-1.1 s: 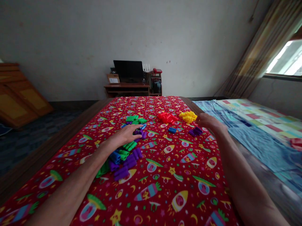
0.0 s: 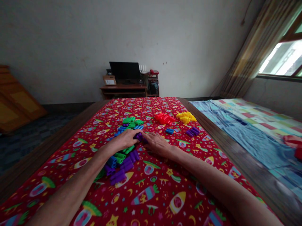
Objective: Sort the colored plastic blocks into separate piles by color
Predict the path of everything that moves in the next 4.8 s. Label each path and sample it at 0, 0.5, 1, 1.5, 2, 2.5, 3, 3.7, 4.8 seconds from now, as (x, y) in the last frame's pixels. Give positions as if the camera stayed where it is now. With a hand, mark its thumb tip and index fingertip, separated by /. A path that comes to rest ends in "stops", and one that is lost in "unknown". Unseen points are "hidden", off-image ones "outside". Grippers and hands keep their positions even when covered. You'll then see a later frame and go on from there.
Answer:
purple plastic block: (144, 141) (169, 135) (190, 130) (191, 130) hidden hidden hidden hidden hidden
purple plastic block: (139, 136) (139, 137) (140, 136) (153, 137) (179, 132) (190, 133) (190, 133) hidden hidden
purple plastic block: hidden hidden hidden hidden (133, 142) (137, 140) (144, 143) (159, 135) (192, 133)
left hand: (138, 141)/(145, 135) (141, 139)/(143, 134) (141, 139)/(143, 133) (152, 142)/(153, 131) (128, 141)/(132, 132) (138, 145)/(141, 140) (148, 134)/(148, 129) (160, 138)/(159, 135) (160, 140)/(156, 140)
right hand: (144, 147)/(141, 138) (180, 127)/(176, 127) (187, 125)/(185, 125) (158, 137)/(152, 135) (183, 128)/(180, 131) (192, 124)/(192, 123) (147, 141)/(143, 136) (163, 132)/(160, 132) (171, 129)/(170, 132)

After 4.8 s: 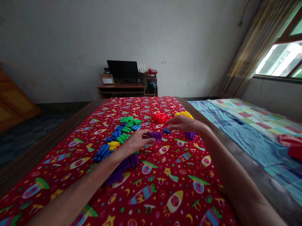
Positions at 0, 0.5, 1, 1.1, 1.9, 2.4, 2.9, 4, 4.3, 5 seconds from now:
purple plastic block: (156, 136) (192, 116) (190, 129) (190, 129) (190, 129) (190, 129) hidden hidden hidden hidden
blue plastic block: hidden hidden (120, 132) (119, 132) (127, 135) (149, 132) (168, 128) hidden hidden hidden
blue plastic block: hidden hidden hidden hidden hidden hidden (125, 139) (157, 132) (166, 131) hidden
left hand: (157, 140)/(154, 140) (135, 140)/(138, 135) (118, 134)/(124, 129) (119, 134)/(124, 129) (129, 139)/(133, 134) (144, 132)/(147, 129) (122, 144)/(130, 140) (130, 131)/(128, 130) unknown
right hand: (169, 129)/(168, 131) (192, 116)/(193, 117) unknown

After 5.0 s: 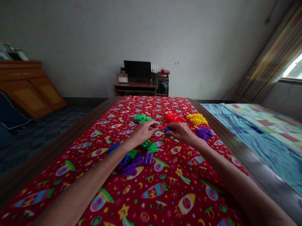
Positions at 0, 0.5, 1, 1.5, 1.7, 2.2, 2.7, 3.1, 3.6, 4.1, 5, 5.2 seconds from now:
blue plastic block: (168, 131) (178, 134) (184, 134) (184, 134) hidden hidden hidden hidden hidden hidden hidden hidden
blue plastic block: (149, 125) (149, 125) (149, 127) (148, 131) (148, 130) (152, 130) (168, 128) (176, 132) (181, 133) (181, 133) hidden hidden
blue plastic block: hidden hidden hidden hidden hidden hidden (115, 151) (114, 154) (125, 141) (134, 130) (179, 130) (180, 131)
yellow plastic block: (131, 143) (131, 143) (131, 143) (131, 143) (131, 143) (131, 143) (131, 143) (131, 143) (131, 143) (131, 143) (136, 135) (136, 134)
bunch of purple, blue and green blocks: (130, 161) (130, 161) (130, 161) (130, 161) (130, 161) (130, 161) (130, 161) (129, 161) (144, 145) (142, 149) stops
left hand: (160, 130)/(160, 126) (150, 135)/(148, 138) (149, 132)/(151, 133) (148, 134)/(150, 128) (150, 133)/(150, 129) (152, 133)/(152, 128) (147, 130)/(147, 128) (122, 162)/(130, 149) (144, 146)/(145, 135) (141, 131)/(140, 126) (137, 138)/(138, 134) (138, 137)/(139, 132)
right hand: (167, 133)/(165, 130) (179, 129)/(177, 131) (164, 137)/(164, 140) (157, 145)/(156, 146) (156, 148)/(155, 148) (156, 144)/(154, 141) (169, 131)/(170, 131) (179, 126)/(178, 129) (152, 148)/(152, 146) (152, 150)/(151, 141) (180, 124)/(181, 128) (182, 123)/(183, 128)

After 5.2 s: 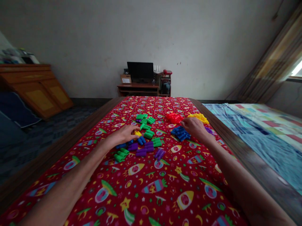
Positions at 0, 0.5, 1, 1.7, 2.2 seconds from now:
yellow plastic block: (138, 133) (155, 140) (203, 113) (199, 117) (199, 117)
left hand: (140, 136)/(141, 131) (158, 137)/(158, 129) (150, 129)/(151, 128) (150, 130)/(151, 130) (145, 137)/(148, 131)
right hand: (182, 123)/(184, 128) (155, 142)/(150, 137) (205, 112)/(204, 113) (208, 117)/(205, 119) (204, 110)/(200, 114)

